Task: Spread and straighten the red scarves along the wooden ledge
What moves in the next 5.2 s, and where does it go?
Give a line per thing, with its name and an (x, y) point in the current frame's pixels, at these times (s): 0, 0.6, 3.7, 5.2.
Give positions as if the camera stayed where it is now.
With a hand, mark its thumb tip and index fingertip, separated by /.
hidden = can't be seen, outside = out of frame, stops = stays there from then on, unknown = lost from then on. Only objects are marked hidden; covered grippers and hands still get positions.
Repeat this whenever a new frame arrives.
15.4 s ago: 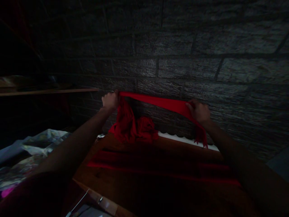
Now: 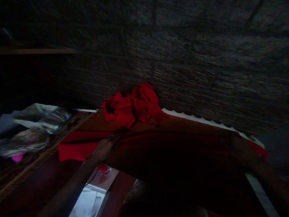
long red fringed scarf: (158, 143) (135, 139) (129, 140) (127, 139)
left hand: (118, 142)/(123, 137) (61, 154)/(65, 145) (82, 154)/(82, 155) unknown
right hand: (220, 137)/(217, 135) (137, 140)/(139, 138) (139, 148)/(138, 141) (143, 149)/(139, 142)

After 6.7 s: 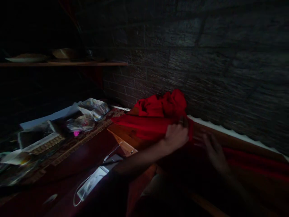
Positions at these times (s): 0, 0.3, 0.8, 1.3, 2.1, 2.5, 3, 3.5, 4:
long red fringed scarf: (156, 130) (173, 141) (171, 140) (176, 142) (184, 147) (188, 141) (195, 122) (208, 109) (229, 133)
left hand: (184, 133)/(185, 121) (198, 161)/(200, 150) (144, 134)/(147, 127) (141, 124)/(144, 120) (152, 144)/(156, 136) (169, 129)/(169, 124) (186, 105)/(184, 104) (215, 94)/(211, 91) (209, 130)/(206, 121)
right hand: (200, 137)/(198, 131) (212, 160)/(210, 151) (193, 156)/(186, 147) (208, 155)/(203, 149) (191, 164)/(187, 153) (203, 147)/(199, 143) (214, 138)/(209, 136) (216, 111)/(221, 102) (260, 123)/(254, 123)

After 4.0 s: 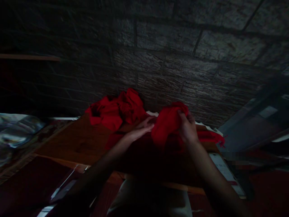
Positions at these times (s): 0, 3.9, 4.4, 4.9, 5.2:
long red fringed scarf: (168, 122) (119, 141) (118, 144) (126, 141) (127, 141)
left hand: (156, 123)/(156, 116) (96, 133)/(95, 133) (150, 140)/(150, 135) (152, 141)/(150, 139) (150, 137)/(148, 139)
right hand: (180, 111)/(179, 111) (189, 137)/(188, 132) (183, 142)/(183, 139) (189, 146)/(189, 145) (193, 144)/(197, 147)

